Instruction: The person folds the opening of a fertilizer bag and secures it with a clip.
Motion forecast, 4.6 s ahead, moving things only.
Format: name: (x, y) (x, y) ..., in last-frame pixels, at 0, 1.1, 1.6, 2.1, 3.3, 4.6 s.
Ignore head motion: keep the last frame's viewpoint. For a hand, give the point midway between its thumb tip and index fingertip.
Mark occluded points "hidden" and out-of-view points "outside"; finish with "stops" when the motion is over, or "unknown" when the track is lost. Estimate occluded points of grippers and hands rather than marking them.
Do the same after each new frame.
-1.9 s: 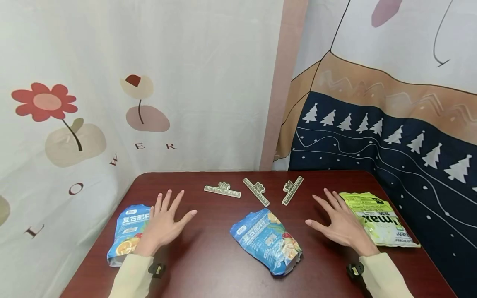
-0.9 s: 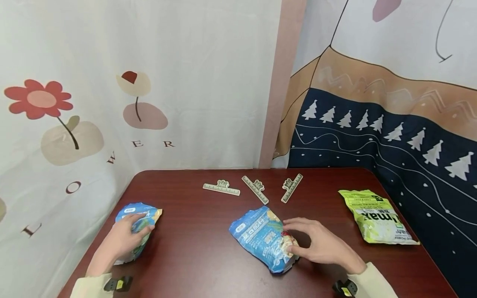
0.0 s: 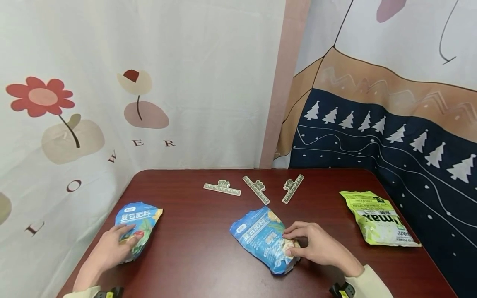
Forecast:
blue fertilizer bag with fruit pictures: (136, 228) (141, 230) (148, 229) (157, 229) (181, 229) (206, 230)
left hand: (130, 230) (136, 231) (142, 233) (152, 234) (176, 237) (204, 237)

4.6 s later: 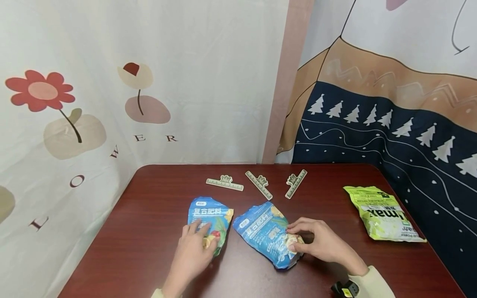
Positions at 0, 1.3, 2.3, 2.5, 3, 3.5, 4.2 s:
left hand: (207, 233) (198, 218) (185, 205) (186, 208) stops
right hand: (281, 240) (266, 223) (234, 213) (233, 212) (229, 214) stops

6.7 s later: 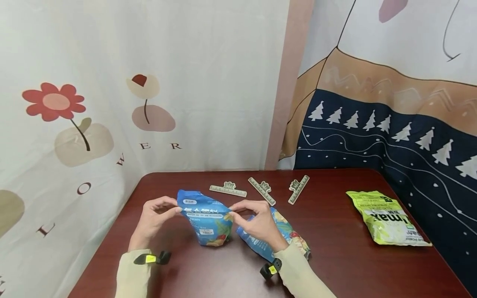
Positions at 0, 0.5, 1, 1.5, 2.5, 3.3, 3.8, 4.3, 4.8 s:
blue fertilizer bag with fruit pictures: (207, 220) (207, 220) (208, 220) (209, 224) (210, 227) stops
left hand: (173, 209) (172, 202) (176, 209) (179, 212) (187, 213) (201, 214) (199, 215) (195, 216) (192, 214)
right hand: (223, 214) (219, 212) (216, 213) (216, 214) (215, 214) (203, 214) (202, 216) (205, 217) (206, 216)

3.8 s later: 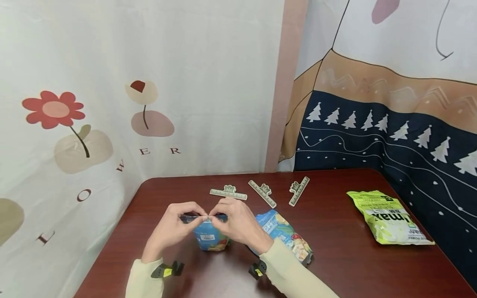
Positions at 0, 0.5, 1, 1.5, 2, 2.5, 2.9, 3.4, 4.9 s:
left hand: (200, 219) (195, 219) (192, 218) (191, 218) (186, 218) (183, 218) (182, 220) (178, 219) (177, 220)
right hand: (203, 219) (206, 220) (207, 219) (209, 218) (212, 218) (215, 217) (217, 217) (221, 217) (221, 196)

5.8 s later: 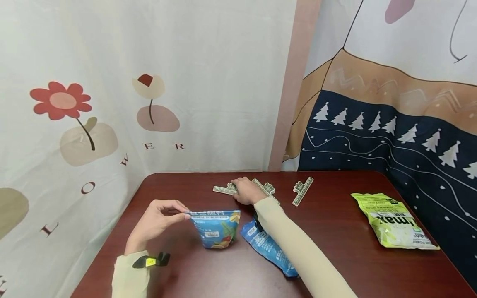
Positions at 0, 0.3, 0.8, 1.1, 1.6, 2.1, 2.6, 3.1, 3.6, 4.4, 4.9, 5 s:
cream bag clip with ruler markings: (231, 190) (231, 191) (231, 194) (230, 196) (230, 195) (230, 193) (232, 191) (232, 192) (229, 194) (226, 199) (222, 204) (222, 206)
right hand: (225, 188) (226, 188) (223, 189) (220, 189) (222, 191) (222, 190) (225, 187) (226, 187) (225, 189) (222, 194) (219, 200) (218, 202)

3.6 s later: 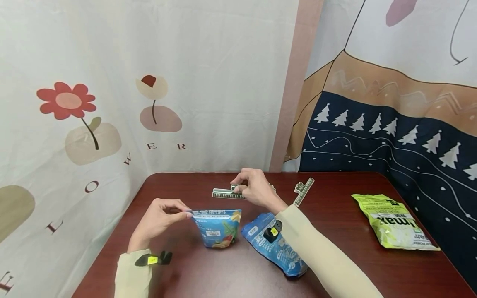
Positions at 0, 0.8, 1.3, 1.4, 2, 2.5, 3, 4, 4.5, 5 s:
cream bag clip with ruler markings: (231, 194) (228, 198) (224, 203) (223, 205) (221, 208) (217, 211) (212, 212) (208, 212) (212, 211) (213, 211)
right hand: (226, 188) (224, 193) (221, 200) (220, 201) (214, 206) (210, 208) (203, 210) (198, 211) (205, 211) (222, 214)

